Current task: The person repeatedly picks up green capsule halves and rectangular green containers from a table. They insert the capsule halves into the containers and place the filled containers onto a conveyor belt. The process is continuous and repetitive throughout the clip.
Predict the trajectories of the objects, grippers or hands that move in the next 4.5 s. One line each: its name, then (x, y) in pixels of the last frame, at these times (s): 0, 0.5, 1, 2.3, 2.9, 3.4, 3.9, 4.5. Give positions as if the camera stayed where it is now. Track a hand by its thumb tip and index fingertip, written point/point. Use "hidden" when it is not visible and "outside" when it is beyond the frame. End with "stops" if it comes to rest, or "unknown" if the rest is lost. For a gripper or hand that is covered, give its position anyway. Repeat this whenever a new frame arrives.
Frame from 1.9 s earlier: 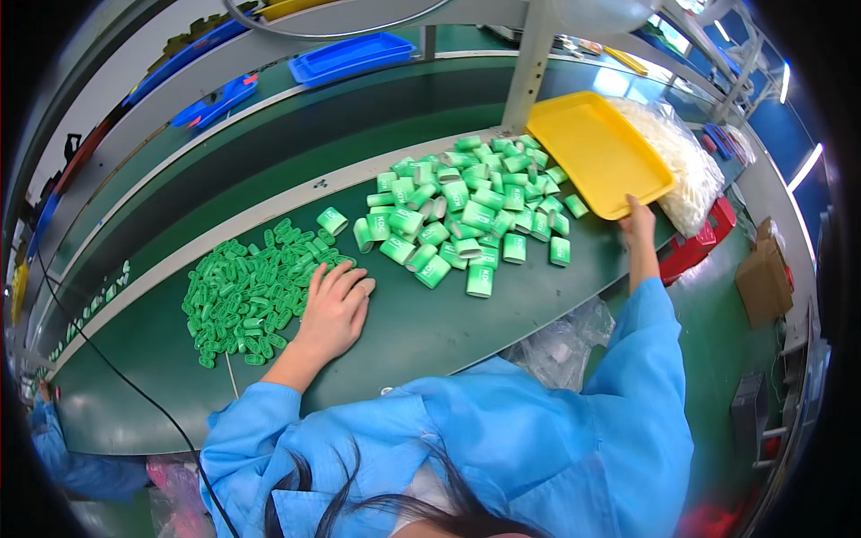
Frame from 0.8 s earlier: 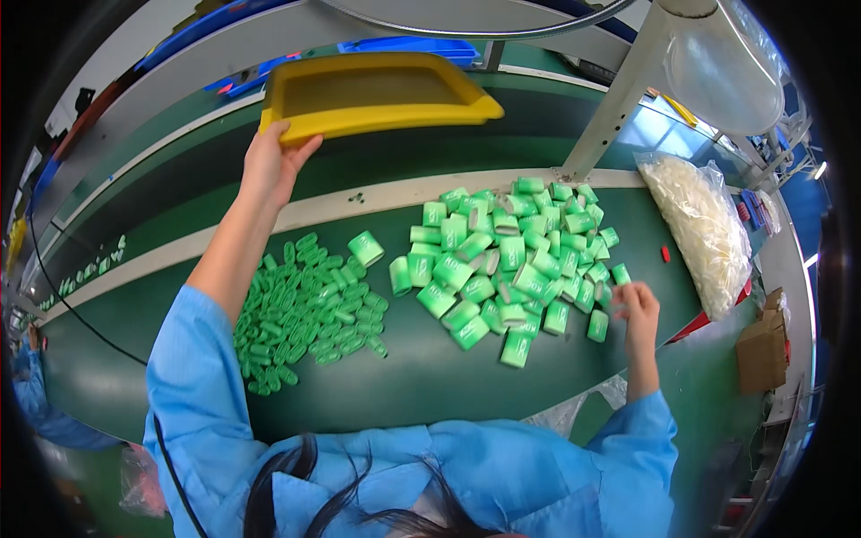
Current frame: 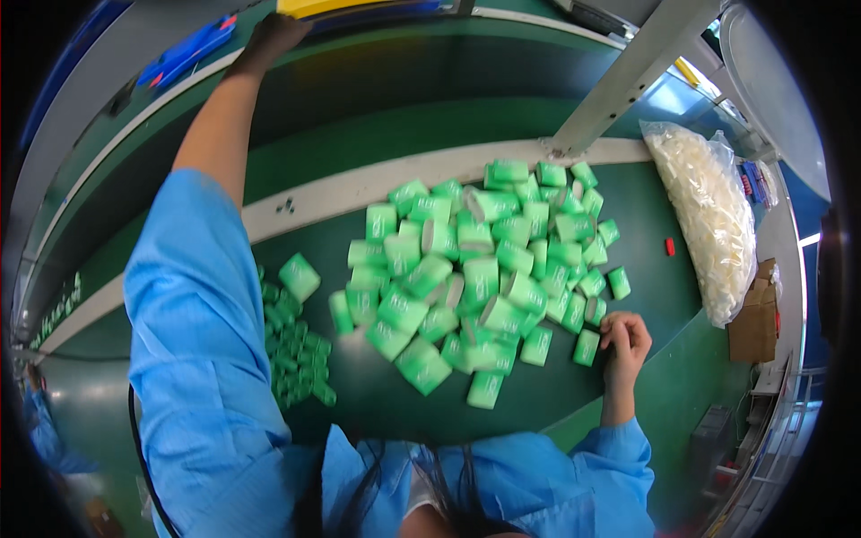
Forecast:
yellow plastic tray: (330, 5) (327, 13) (323, 24) stops
green KDC container: hidden hidden hidden (253, 273) (243, 292) (237, 298) (220, 313) (294, 160)
green oval capsule half: hidden hidden hidden (257, 247) (264, 260) (275, 266) (258, 270) (299, 151)
left hand: (316, 30)/(297, 32) (335, 348)/(343, 293) (115, 329)/(111, 309) (261, 266)/(262, 236) (267, 284)/(269, 253) (275, 287)/(273, 255) (264, 291)/(245, 254) (237, 243)/(239, 227)
right hand: (617, 322)/(613, 324) (637, 298)/(631, 293) (321, 348)/(318, 347) (280, 250)/(286, 229) (288, 272)/(286, 240) (297, 277)/(293, 246) (278, 285)/(280, 258) (306, 148)/(322, 133)

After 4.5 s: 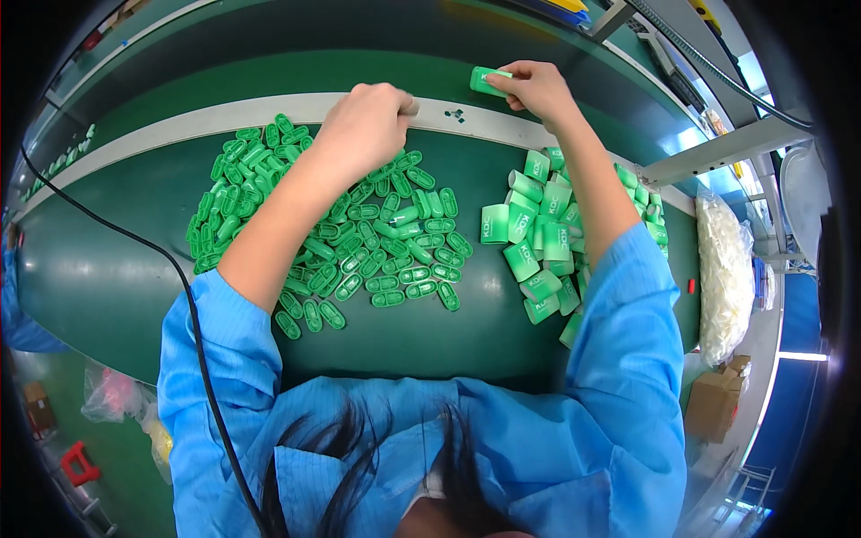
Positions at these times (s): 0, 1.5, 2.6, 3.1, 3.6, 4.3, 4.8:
green KDC container: (491, 82) (416, 79) stops
green KDC container: hidden (491, 161) (483, 114) (484, 97) stops
green KDC container: hidden hidden hidden hidden (510, 180) (491, 171) (490, 173)
green oval capsule half: hidden (462, 153) (459, 112) hidden hidden hidden hidden
green oval capsule half: hidden hidden hidden (440, 182) (467, 160) stops
left hand: (403, 118)/(407, 107) (460, 166)/(460, 144) (448, 134)/(454, 98) (429, 190)/(433, 175) (472, 168)/(473, 153) (460, 173)/(460, 144) (465, 180)/(466, 147)
right hand: (490, 79)/(498, 76) (489, 174)/(490, 148) (485, 127)/(486, 111) (515, 172)/(522, 153) (488, 183)/(499, 153) (487, 180)/(483, 162) (490, 182)/(487, 162)

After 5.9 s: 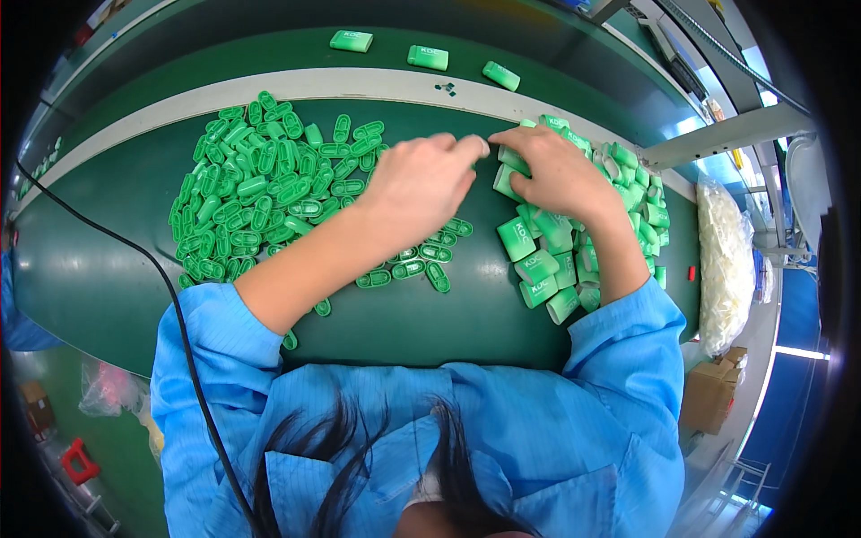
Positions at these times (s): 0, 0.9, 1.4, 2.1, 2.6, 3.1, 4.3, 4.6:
green KDC container: (513, 159) (489, 129) (475, 133) (483, 78) (406, 41) stops
green KDC container: (510, 183) (510, 183) (510, 183) (510, 183) (499, 195) (485, 141) (479, 142) (477, 145)
green oval capsule half: hidden (456, 126) (459, 127) (475, 80) hidden hidden hidden hidden
left hand: (468, 177)/(470, 157) (452, 139)/(453, 114) (456, 145)/(454, 113) (420, 136)/(430, 97) (432, 190)/(441, 165) (455, 141)/(458, 112) (461, 150)/(462, 115) (454, 161)/(458, 110)
right hand: (523, 174)/(499, 137) (485, 140)/(484, 123) (487, 149)/(489, 125) (498, 83)/(501, 78) (505, 190)/(499, 163) (489, 143)/(484, 125) (482, 161)/(489, 134) (480, 162)/(492, 134)

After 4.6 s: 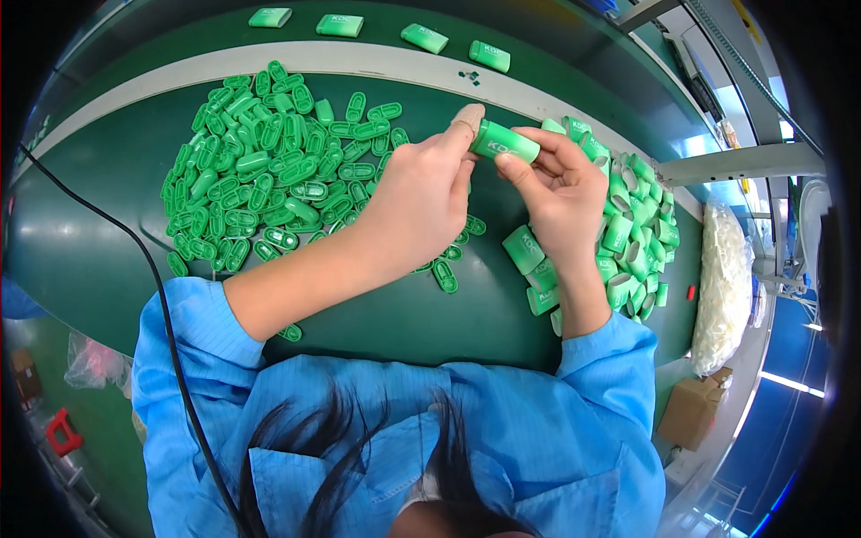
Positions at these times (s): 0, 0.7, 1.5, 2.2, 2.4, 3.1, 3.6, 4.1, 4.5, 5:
green KDC container: (509, 144) (539, 77) (520, 49) stops
green KDC container: hidden hidden (515, 139) (506, 144) (505, 146) (561, 65) stops
green KDC container: hidden hidden hidden hidden hidden (543, 140) (497, 119) (504, 131) (507, 129) (559, 120)
green oval capsule half: (480, 136) (522, 70) hidden hidden hidden hidden hidden hidden hidden hidden
green oval capsule half: hidden hidden (475, 121) (476, 139) (478, 138) hidden hidden hidden hidden hidden
green oval capsule half: hidden hidden hidden hidden hidden hidden (465, 120) (474, 116) (469, 119) (529, 99)
left hand: (474, 155)/(483, 102) (466, 193)/(460, 170) (475, 132)/(477, 115) (470, 158)/(472, 122) (473, 153)/(479, 110) (342, 115)/(369, 96) (472, 113)/(478, 105) (465, 123)/(474, 97) (470, 139)/(476, 106) (529, 112)/(531, 87)
right hand: (500, 159)/(515, 132) (555, 85)/(566, 69) (520, 146)/(517, 128) (502, 164)/(506, 137) (501, 168)/(515, 142) (557, 102)/(569, 84) (507, 128)/(514, 108) (506, 146)/(517, 125) (510, 145)/(521, 120) (555, 127)/(553, 112)

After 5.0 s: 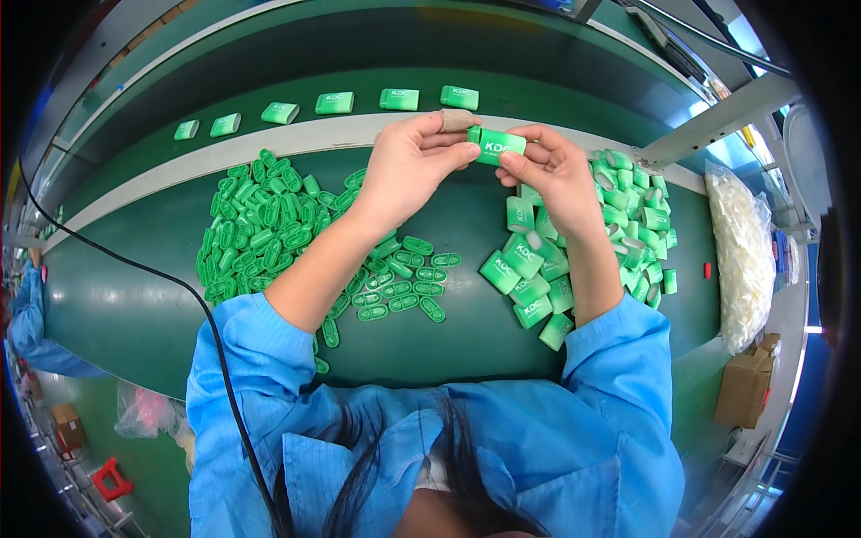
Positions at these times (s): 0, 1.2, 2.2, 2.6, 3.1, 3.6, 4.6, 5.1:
green KDC container: (502, 148) (472, 170) (493, 99) (469, 103) stops
green KDC container: hidden hidden hidden (518, 210) (495, 198) (512, 177) (480, 151) (482, 157)
green oval capsule half: (474, 136) (455, 166) (482, 95) hidden hidden hidden hidden hidden
left hand: (474, 149)/(475, 123) (449, 181)/(447, 139) (396, 385)/(420, 348) (447, 268)/(453, 243) (462, 209)/(479, 198) (457, 212)/(475, 186) (450, 159)/(450, 131) (458, 169)/(458, 135)
right hand: (504, 154)/(502, 139) (484, 182)/(485, 156) (510, 93)/(517, 80) (526, 217)/(541, 204) (501, 215)/(504, 178) (519, 190)/(522, 167) (484, 164)/(481, 141) (487, 171)/(486, 145)

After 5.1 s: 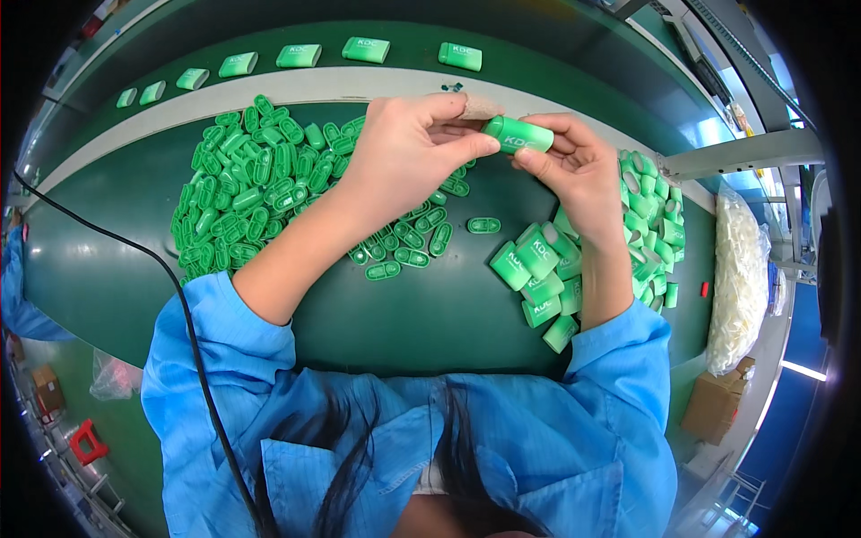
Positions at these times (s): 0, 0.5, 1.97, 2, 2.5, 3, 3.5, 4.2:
green KDC container: (525, 137) (511, 143) (499, 68) stops
green KDC container: hidden hidden (511, 155) (512, 157) (525, 149) (522, 146) (519, 73) (516, 75)
green oval capsule half: hidden hidden hidden hidden (491, 138) (491, 136) (499, 70) hidden
left hand: (487, 145)/(490, 107) (481, 150)/(489, 103) (482, 158)/(492, 131) (483, 159)/(494, 133) (490, 155)/(489, 133) (490, 159)/(488, 122) (458, 124)/(468, 87) (473, 166)/(481, 143)
right hand: (518, 153)/(520, 122) (504, 162)/(518, 129) (511, 162)/(512, 138) (511, 162)/(512, 138) (524, 156)/(521, 134) (518, 161)/(524, 136) (522, 78)/(530, 68) (512, 207)/(522, 163)

